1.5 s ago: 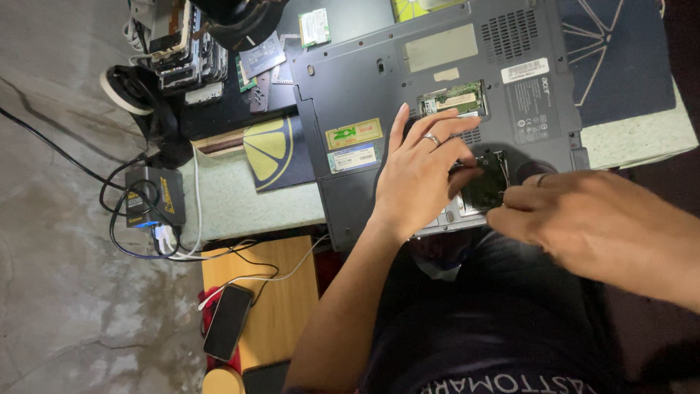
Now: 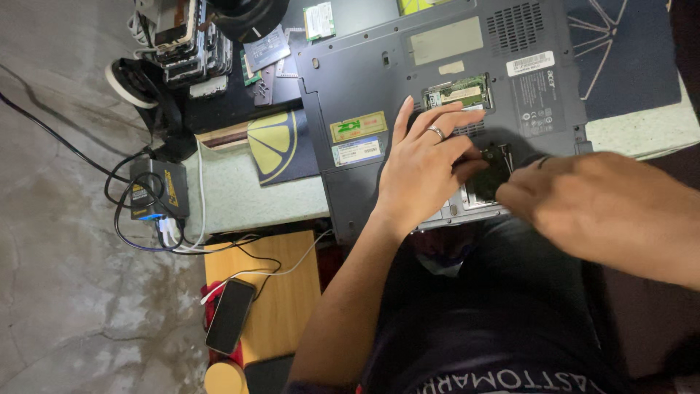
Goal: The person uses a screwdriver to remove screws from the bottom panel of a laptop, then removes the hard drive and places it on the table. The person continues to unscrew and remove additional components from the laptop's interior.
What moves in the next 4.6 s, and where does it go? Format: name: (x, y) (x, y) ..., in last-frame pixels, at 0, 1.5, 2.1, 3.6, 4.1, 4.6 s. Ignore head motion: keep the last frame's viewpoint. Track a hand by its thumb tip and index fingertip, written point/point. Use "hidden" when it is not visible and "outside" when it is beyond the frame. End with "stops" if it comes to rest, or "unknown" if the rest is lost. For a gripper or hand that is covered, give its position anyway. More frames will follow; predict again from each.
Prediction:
left hand: (481, 167)/(465, 165) (484, 168)/(472, 167) (483, 168)/(469, 168) (480, 175)/(480, 169) (488, 200)/(484, 195) (487, 200)/(487, 194)
right hand: (528, 209)/(524, 199) (528, 208)/(552, 194) (529, 212)/(564, 203) (537, 210)/(508, 189) (537, 209)/(512, 186) (539, 207)/(501, 185)

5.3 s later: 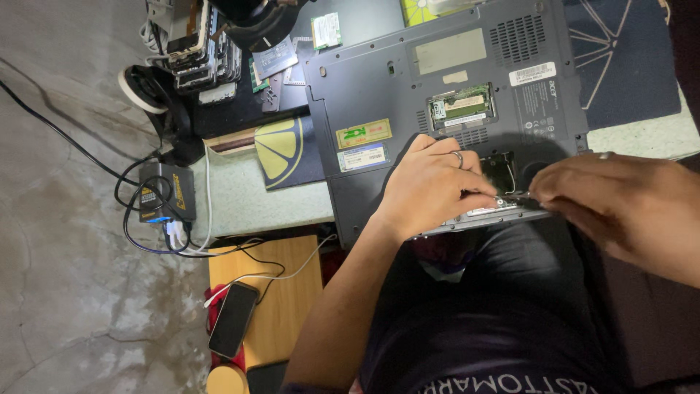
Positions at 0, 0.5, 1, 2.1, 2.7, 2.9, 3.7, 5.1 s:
silver precision screwdriver with red cap: (525, 198) (565, 179) (476, 119) (470, 120) (499, 109) (530, 123) (575, 173) (598, 177)
left hand: (496, 206)/(489, 198) (494, 195)/(490, 192) (487, 184)/(488, 182) (269, 94)/(265, 97) (448, 241)/(426, 191) (449, 239)/(423, 190) (452, 236)/(425, 190) (437, 235)/(425, 185)
right hand: (551, 209)/(544, 191) (571, 188)/(573, 178) (479, 123)/(494, 123) (477, 129)/(492, 121) (510, 117)/(515, 108) (547, 139)/(547, 124) (575, 181)/(581, 162) (595, 174)/(629, 145)

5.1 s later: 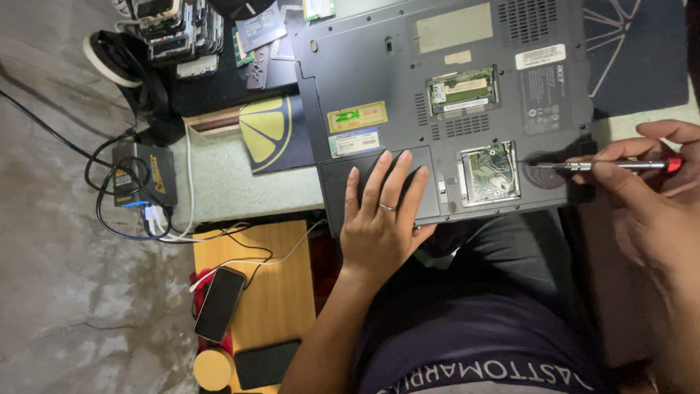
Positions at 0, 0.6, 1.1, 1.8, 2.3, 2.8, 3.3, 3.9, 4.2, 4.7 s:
silver precision screwdriver with red cap: (607, 165) (561, 208) (520, 212) (502, 207) (503, 203) (502, 206) hidden hidden hidden hidden
left hand: (435, 223)/(424, 172) (437, 221)/(423, 170) (431, 220)/(425, 170) (431, 220)/(427, 170) (431, 220)/(427, 170) (438, 213)/(426, 168) (443, 206)/(422, 168) (455, 220)/(427, 169) stops
right hand: (604, 162)/(642, 131) (555, 218)/(568, 185) (530, 244)/(566, 228) (533, 220)/(538, 206) (531, 227)/(511, 203) (526, 230)/(514, 199) (533, 232)/(517, 200) (524, 226)/(512, 199) (525, 225)/(515, 200) (534, 227)/(515, 196)

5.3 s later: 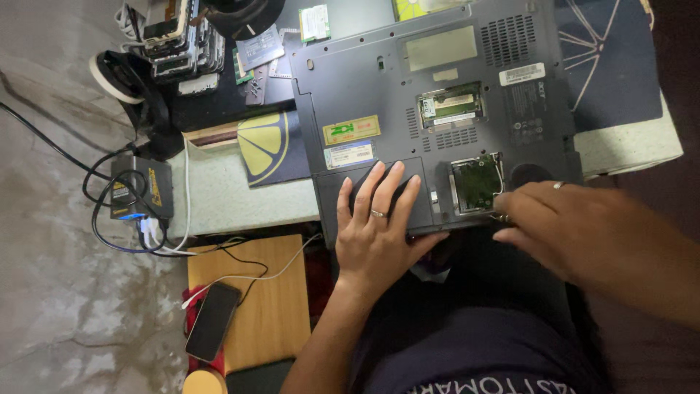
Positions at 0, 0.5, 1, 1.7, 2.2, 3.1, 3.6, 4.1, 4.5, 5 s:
silver precision screwdriver with red cap: (501, 218) (504, 219) (520, 212) (468, 225) (446, 224) hidden hidden hidden hidden hidden
left hand: (447, 230)/(413, 182) (445, 229)/(413, 180) (444, 228)/(411, 178) (445, 223)/(409, 177) (440, 226)/(410, 177) (437, 225)/(410, 178) (435, 225)/(410, 174) (432, 228)/(404, 178) (409, 232)/(403, 185) (421, 233)/(392, 198)
right hand: (511, 242)/(504, 205) (514, 244)/(505, 206) (512, 231)/(511, 205) (465, 238)/(469, 217) (444, 245)/(471, 230) (445, 245)/(456, 220) (456, 244)/(458, 225) (460, 240)/(457, 222) (471, 232)/(434, 212) (454, 240)/(437, 212)

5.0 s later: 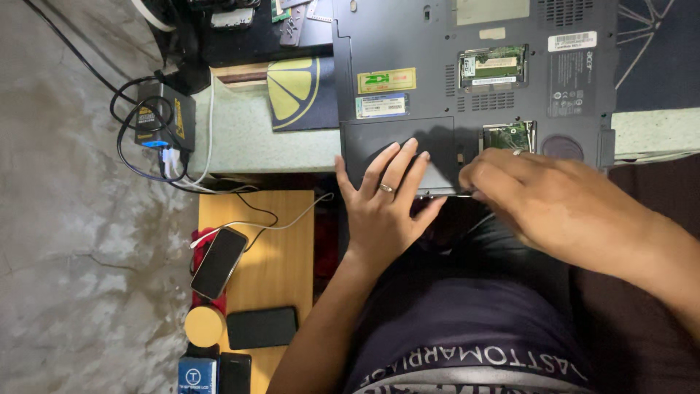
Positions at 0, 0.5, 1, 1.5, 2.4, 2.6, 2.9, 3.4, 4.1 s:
silver precision screwdriver with red cap: hidden (480, 179) (484, 184) (485, 181) (490, 182) (489, 183) (499, 180) (510, 179) (470, 178)
left hand: (443, 200)/(422, 160) (441, 199)/(406, 157) (433, 196)/(401, 157) (437, 197)/(400, 158) (437, 199)/(400, 159) (436, 200)/(402, 159) (447, 203)/(430, 169) (462, 200)/(452, 165) (461, 186)/(434, 151)
right hand: (485, 204)/(471, 175) (481, 193)/(484, 164) (488, 200)/(492, 170) (481, 197)/(490, 166) (480, 197)/(500, 164) (484, 199)/(494, 171) (492, 200)/(501, 169) (499, 196)/(510, 166) (467, 189)/(476, 166)

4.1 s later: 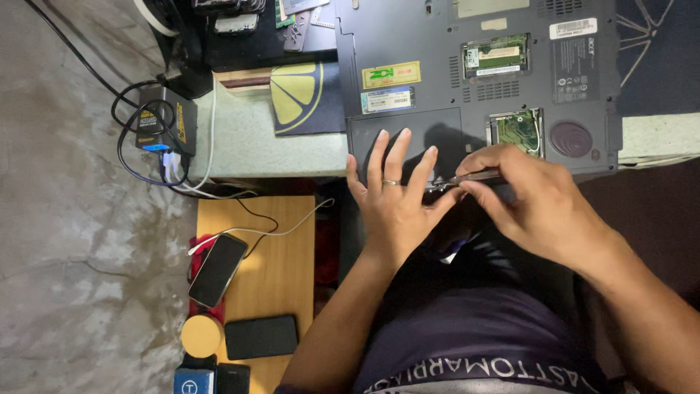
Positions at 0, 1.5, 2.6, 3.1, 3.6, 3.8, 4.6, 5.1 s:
silver precision screwdriver with red cap: (470, 178) hidden hidden (391, 190) (368, 195) (363, 197) hidden hidden
left hand: (460, 188)/(433, 153) (443, 189)/(426, 157) (429, 192)/(416, 149) (412, 198)/(395, 152) (397, 204)/(396, 150) (400, 200)/(398, 152) (394, 199)/(396, 153) (393, 197)/(395, 153)
right hand: (467, 189)/(476, 166) (452, 182)/(441, 161) (472, 189)/(445, 179) (405, 201)/(409, 184) (382, 201)/(388, 188) (393, 208)/(376, 188) (383, 194)/(379, 187) (377, 197)/(377, 192)

